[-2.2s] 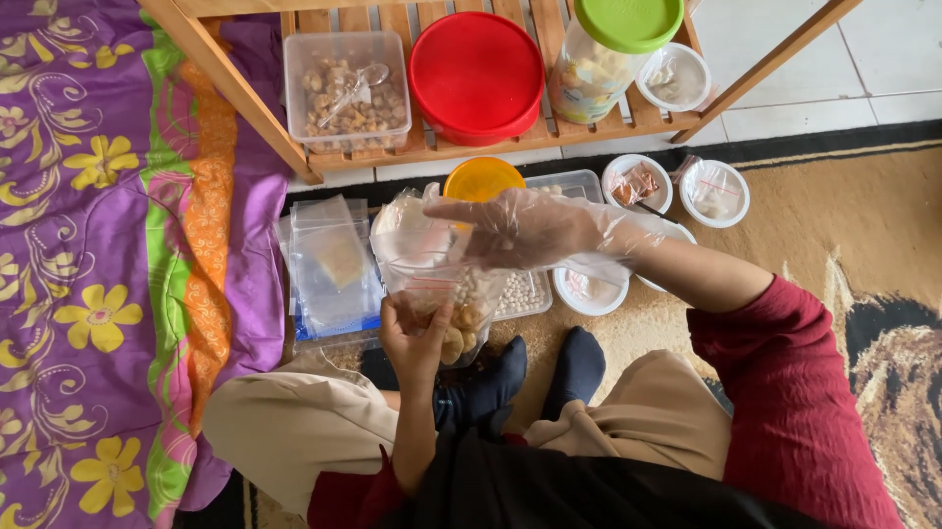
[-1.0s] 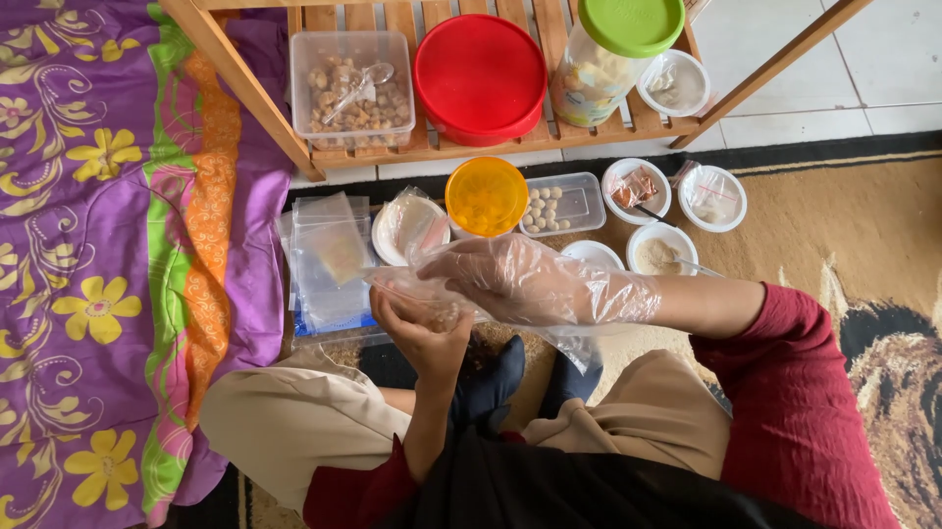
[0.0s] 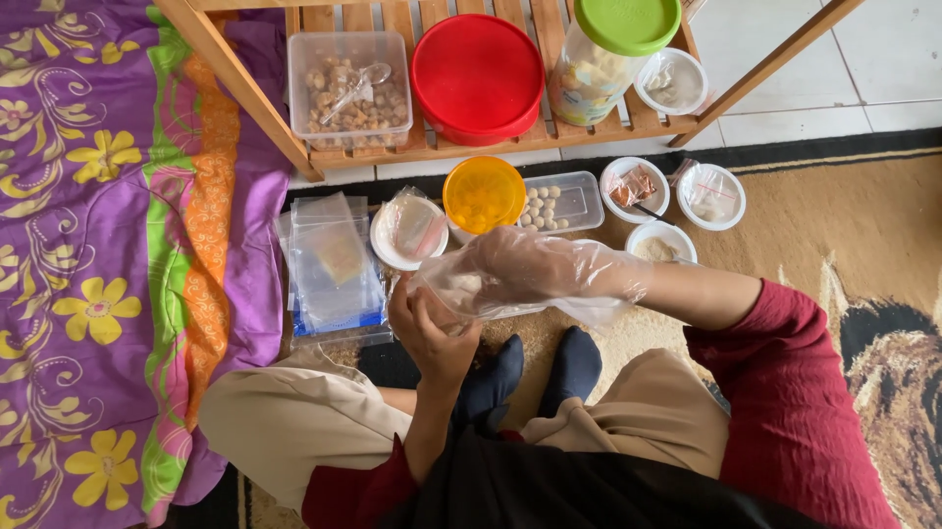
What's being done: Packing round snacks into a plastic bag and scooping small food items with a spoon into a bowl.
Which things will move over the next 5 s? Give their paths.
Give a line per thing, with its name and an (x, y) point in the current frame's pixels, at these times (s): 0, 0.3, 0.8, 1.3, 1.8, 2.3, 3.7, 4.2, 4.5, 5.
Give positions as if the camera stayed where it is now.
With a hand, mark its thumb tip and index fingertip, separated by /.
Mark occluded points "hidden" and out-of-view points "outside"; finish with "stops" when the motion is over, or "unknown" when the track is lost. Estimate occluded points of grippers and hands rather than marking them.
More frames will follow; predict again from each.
clear zip bag of snacks: (449, 291) (448, 294) (437, 283) (422, 273) (430, 272) (433, 272) (408, 252) (484, 282) (479, 324) (462, 312)
left hand: (468, 294)/(420, 286) (468, 295)/(420, 287) (441, 288)/(390, 299) (362, 343)/(357, 263) (374, 302)/(373, 272) (374, 302)/(361, 274) (353, 293)/(371, 278) (437, 302)/(395, 267) (435, 301)/(429, 295) (437, 305)/(432, 302)
right hand: (482, 292)/(455, 273) (469, 299)/(475, 298) (475, 266)/(489, 286) (507, 285)/(499, 271) (478, 231)/(482, 227) (492, 266)/(474, 280) (505, 251)/(502, 150) (493, 227)/(482, 226) (472, 304)/(464, 301) (477, 277)/(483, 277)

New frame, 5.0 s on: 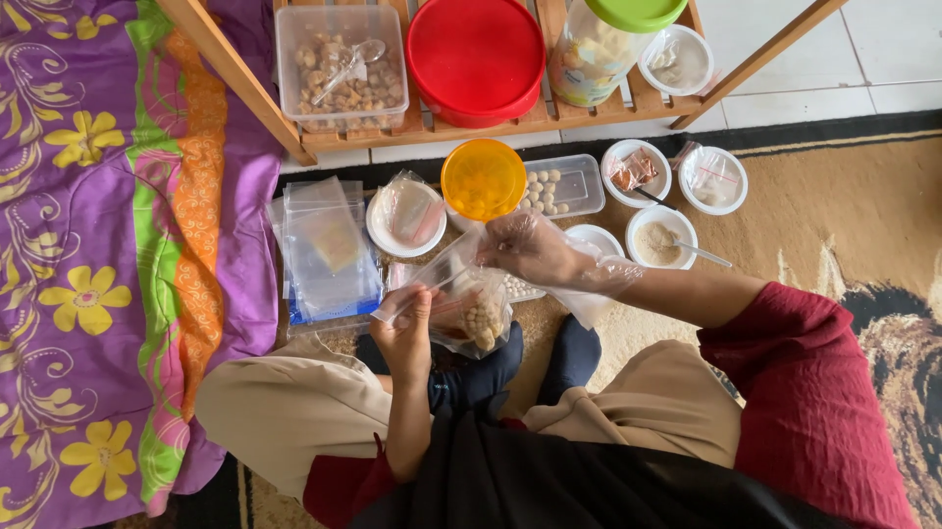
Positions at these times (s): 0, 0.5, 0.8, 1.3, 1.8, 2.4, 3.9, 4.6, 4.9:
clear zip bag of snacks: (459, 298) (459, 299) (462, 305) (467, 310) (470, 306) (460, 309) (467, 313) stops
left hand: (434, 291)/(429, 288) (428, 291)/(426, 290) (437, 297)/(432, 296) (441, 300)/(436, 299) (442, 302)/(438, 299) (452, 298)/(447, 297) (463, 295)/(466, 297) (456, 310)/(454, 309) (454, 310)/(447, 312)
right hand: (474, 262)/(481, 263) (474, 270)/(480, 264) (467, 274)/(477, 269) (468, 299)/(466, 293) (472, 294)/(476, 287) (475, 288)/(494, 284) (479, 276)/(494, 276) (455, 302)/(472, 297) (451, 307)/(469, 300)

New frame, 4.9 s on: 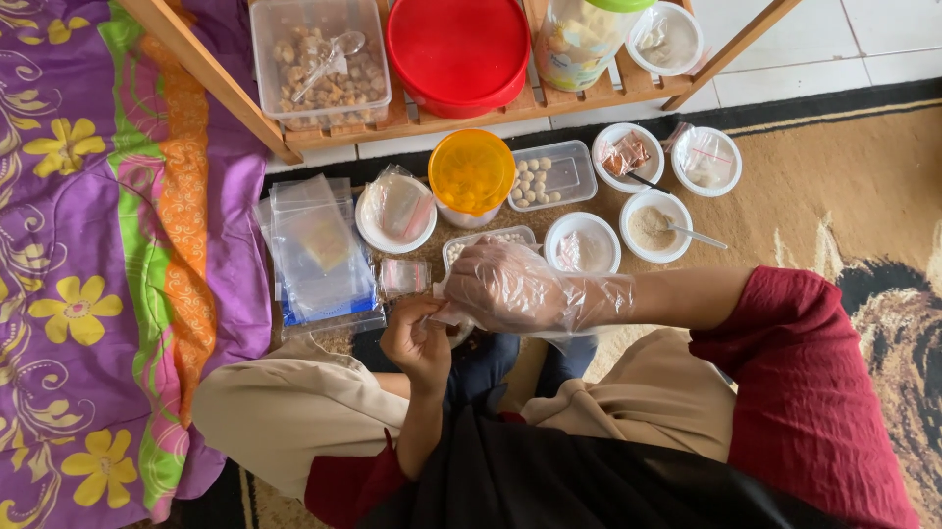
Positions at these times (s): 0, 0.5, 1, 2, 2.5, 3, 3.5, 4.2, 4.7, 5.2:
clear zip bag of snacks: (455, 316) (451, 306) (447, 312) (451, 308) (445, 306) (423, 257) (379, 129) outside outside outside
left hand: (443, 309)/(438, 310) (440, 299)/(436, 300) (438, 306)/(437, 312) (438, 301)/(448, 308) (402, 317)/(421, 319) (507, 277)/(348, 269) (425, 92)/(350, 153) outside outside (369, 122)/(385, 121)
right hand: (439, 307)/(457, 298) (450, 295)/(463, 289) (436, 297)/(462, 301) (506, 262)/(518, 259) (502, 328)/(499, 323) (462, 236)/(458, 248) (522, 68)/(499, 54) (571, 48)/(576, 10) (587, 57)/(573, 46) (625, 119)/(619, 106)

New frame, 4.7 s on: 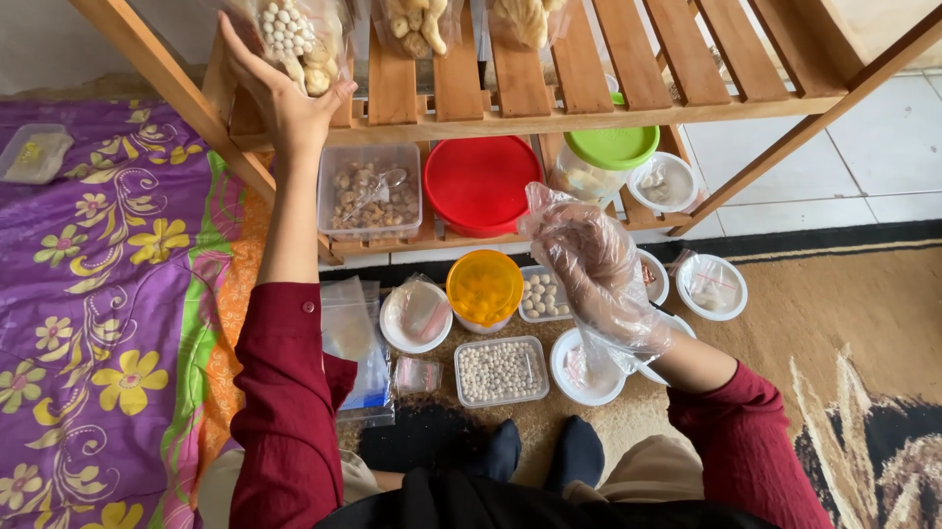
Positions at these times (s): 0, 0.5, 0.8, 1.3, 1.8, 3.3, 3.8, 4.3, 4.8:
clear zip bag of snacks: (299, 37) (310, 111) hidden hidden hidden hidden hidden hidden hidden
left hand: (356, 68)/(219, 23) (397, 250)/(410, 250) (429, 316)/(423, 298) (487, 364)/(491, 373) (467, 365)/(463, 376) (606, 387)/(611, 366) (605, 377)/(601, 348) (608, 369)/(600, 335) (605, 370)/(602, 340)
right hand: (554, 240)/(544, 230) (605, 268)/(601, 256) (601, 303)/(595, 299) (607, 358)/(609, 357) (611, 353)/(609, 349) (610, 367)/(605, 366) (616, 340)/(616, 319) (608, 355)/(605, 323) (611, 357)/(603, 324)

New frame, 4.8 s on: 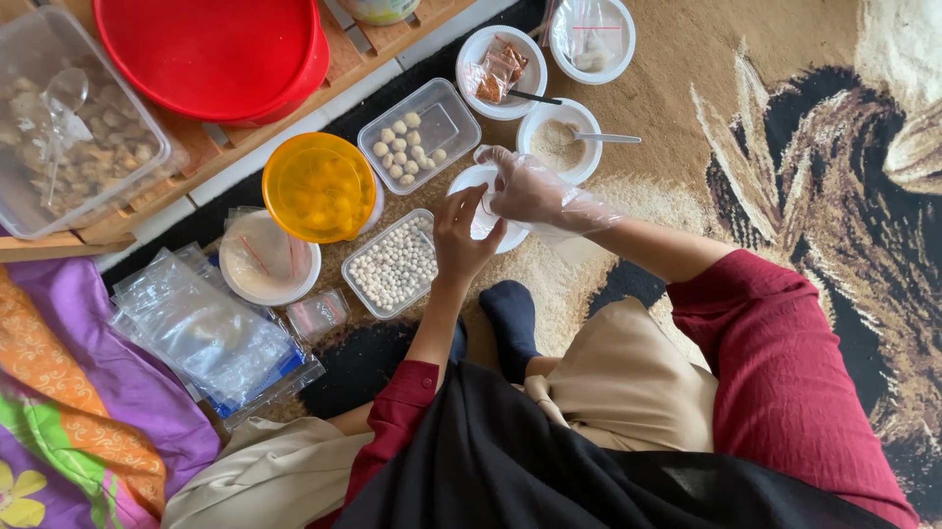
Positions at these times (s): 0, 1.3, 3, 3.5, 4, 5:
translucent plastic spoon: (596, 138) (580, 141) (589, 138) (585, 134) (588, 162) (509, 179)
left hand: (503, 217)/(485, 186) (507, 214)/(484, 181) (497, 213)/(477, 184) (495, 211)/(474, 181) (499, 214)/(479, 185) (479, 217)/(495, 205)
right hand: (501, 206)/(478, 167) (613, 149)/(609, 142) (613, 157)/(607, 155) (622, 155)/(616, 152) (600, 167)/(597, 195) (569, 132)/(537, 151)

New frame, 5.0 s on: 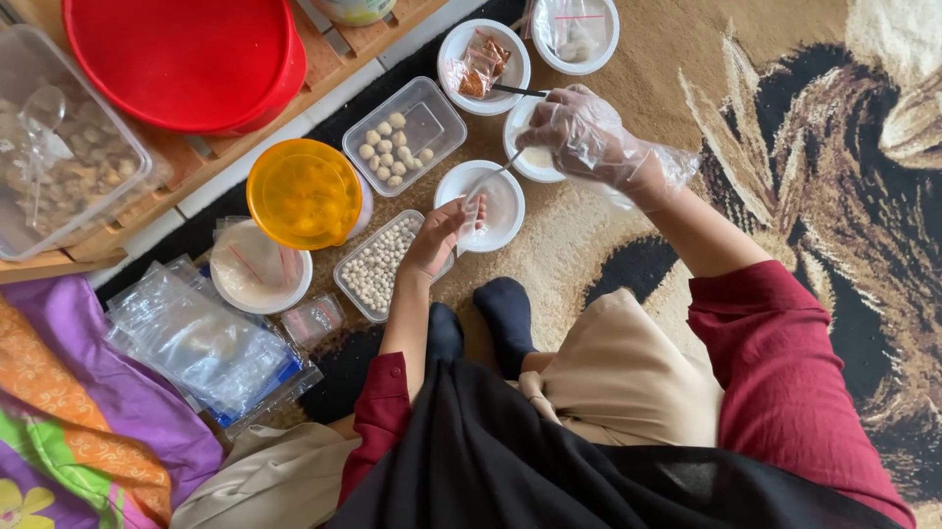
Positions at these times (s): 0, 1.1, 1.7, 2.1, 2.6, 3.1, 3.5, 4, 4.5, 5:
small clear zip sachet: (468, 217) (473, 218) (472, 216) (478, 218) (476, 213) (485, 188) (491, 181) (489, 181) stops
translucent plastic spoon: (493, 175) (482, 193) (481, 193) (487, 194) (493, 187) (589, 133) (578, 141) (568, 150) (565, 150) (559, 152)
left hand: (466, 214)/(483, 202) (469, 203)/(485, 202) (468, 212)/(480, 183) (463, 206)/(496, 197) (474, 203)/(490, 192) (500, 186)/(497, 171) (515, 184)/(507, 162) (512, 186)/(499, 161) (501, 184)/(492, 163) (502, 186)/(491, 156)
right hand: (551, 124)/(520, 146) (484, 180)/(476, 180) (479, 174)/(479, 182) (484, 166)/(484, 174) (505, 154)/(501, 162) (627, 127)/(619, 129) (614, 154)/(607, 157) (607, 157)/(601, 163) stops

